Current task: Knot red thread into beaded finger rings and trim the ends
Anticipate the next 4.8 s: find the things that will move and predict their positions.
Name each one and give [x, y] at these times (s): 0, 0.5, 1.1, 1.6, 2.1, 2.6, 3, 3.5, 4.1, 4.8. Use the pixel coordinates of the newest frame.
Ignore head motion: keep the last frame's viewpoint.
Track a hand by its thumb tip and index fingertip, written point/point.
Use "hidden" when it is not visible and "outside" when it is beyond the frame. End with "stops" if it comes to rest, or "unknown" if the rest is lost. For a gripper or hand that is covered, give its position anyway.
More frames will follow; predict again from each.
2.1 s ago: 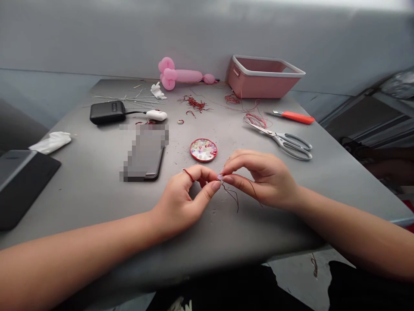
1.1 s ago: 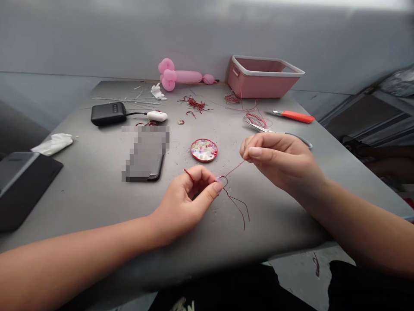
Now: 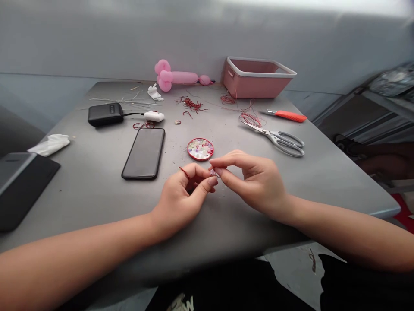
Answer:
red thread ring with bead: [214, 174] [213, 173] [214, 175] [215, 177] [214, 181] [214, 181] [213, 183] [216, 178] [222, 192] [217, 197]
left hand: [217, 179]/[212, 180] [218, 177]/[209, 177] [218, 178]/[211, 179] [218, 177]/[214, 178] [216, 185]/[207, 180] [211, 184]/[201, 185] [206, 183]/[202, 183] [216, 183]/[207, 179] [224, 195]/[219, 189] [220, 199]/[217, 199]
right hand: [218, 171]/[210, 167] [219, 170]/[213, 167] [222, 175]/[211, 177] [220, 176]/[215, 179] [219, 179]/[217, 183] [217, 179]/[217, 182] [216, 183]/[217, 188] [223, 177]/[218, 177] [227, 188]/[229, 195] [220, 195]/[223, 196]

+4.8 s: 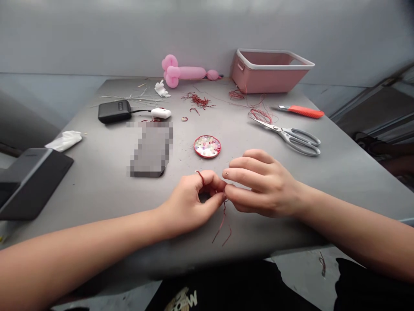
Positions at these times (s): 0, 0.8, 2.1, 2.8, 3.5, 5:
red thread ring with bead: [224, 195] [226, 185] [225, 190] [223, 178] stops
left hand: [227, 197]/[225, 197] [235, 188]/[223, 177] [227, 196]/[223, 191] [228, 179]/[214, 177] [226, 176]/[213, 174] [217, 178]/[217, 178]
right hand: [228, 194]/[231, 194] [233, 180]/[228, 189] [227, 190]/[231, 193] [226, 174]/[228, 170] [227, 154]/[227, 173] [226, 170]/[223, 175]

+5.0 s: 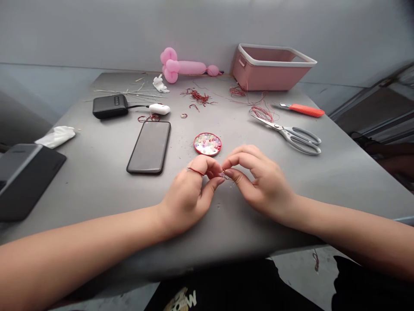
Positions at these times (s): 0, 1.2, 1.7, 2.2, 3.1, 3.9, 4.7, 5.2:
left hand: [219, 177]/[219, 177] [225, 173]/[213, 174] [227, 184]/[215, 177] [226, 183]/[229, 176] [232, 181]/[221, 176] [225, 174]/[217, 171] [230, 174]/[220, 171] [226, 174]/[216, 173]
right hand: [228, 169]/[225, 174] [230, 180]/[231, 185] [228, 179]/[230, 182] [250, 161]/[248, 175] [228, 166]/[226, 175] [225, 175]/[226, 177] [230, 170]/[226, 168] [227, 168]/[222, 165]

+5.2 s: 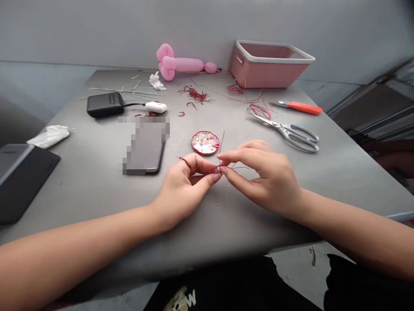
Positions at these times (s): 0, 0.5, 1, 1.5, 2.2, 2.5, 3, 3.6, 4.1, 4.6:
red thread ring with bead: [219, 169] [216, 170] [217, 169] [217, 170] [221, 172] [220, 170] [221, 172] [224, 173] [223, 175] [226, 184]
left hand: [223, 173]/[214, 172] [218, 175]/[213, 174] [219, 173]/[215, 173] [218, 171]/[214, 171] [223, 173]/[224, 165] [222, 173]/[224, 167] [224, 175]/[224, 171] [226, 178]/[219, 174] [224, 178]/[219, 173] [231, 186]/[224, 183]
right hand: [225, 167]/[219, 164] [219, 168]/[211, 168] [222, 168]/[217, 172] [222, 175]/[219, 178] [229, 169]/[231, 180] [228, 165]/[228, 169] [233, 165]/[228, 174] [227, 164]/[228, 173] [226, 164]/[226, 167] [227, 181]/[237, 187]

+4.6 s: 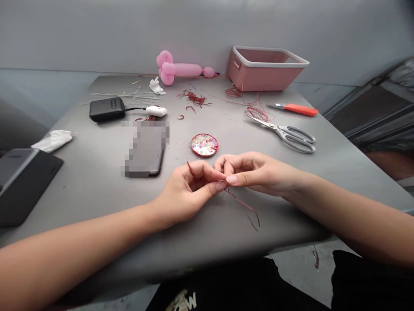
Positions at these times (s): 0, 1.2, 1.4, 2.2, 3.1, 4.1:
red thread ring with bead: [224, 184] [220, 173] [221, 174] [219, 177] [223, 181] [222, 181]
left hand: [230, 186]/[223, 184] [224, 178]/[215, 177] [229, 189]/[214, 182] [219, 183]/[213, 182] [222, 185]/[220, 183] [221, 190]/[215, 181]
right hand: [225, 181]/[235, 187] [226, 172]/[221, 174] [227, 173]/[222, 178] [228, 175]/[219, 179] [227, 183]/[229, 191] [241, 158]/[236, 174]

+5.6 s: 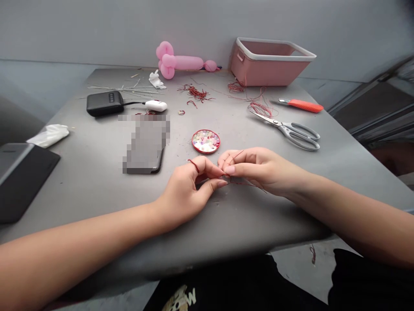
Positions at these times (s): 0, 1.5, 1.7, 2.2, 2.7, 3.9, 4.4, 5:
red thread ring with bead: [225, 176] [221, 172] [224, 171] [224, 171] [221, 171] [222, 168] [225, 169] [226, 166]
left hand: [226, 183]/[221, 180] [220, 177]/[221, 174] [223, 178]/[224, 175] [221, 175]/[218, 172] [223, 174]/[220, 172] [224, 173]/[220, 167] [226, 173]/[225, 168] [214, 174]/[218, 158]
right hand: [223, 171]/[227, 180] [224, 169]/[222, 175] [220, 170]/[226, 176] [222, 173]/[229, 181] [231, 168]/[227, 176] [226, 163]/[228, 171] [224, 162]/[227, 173] [227, 153]/[230, 170]

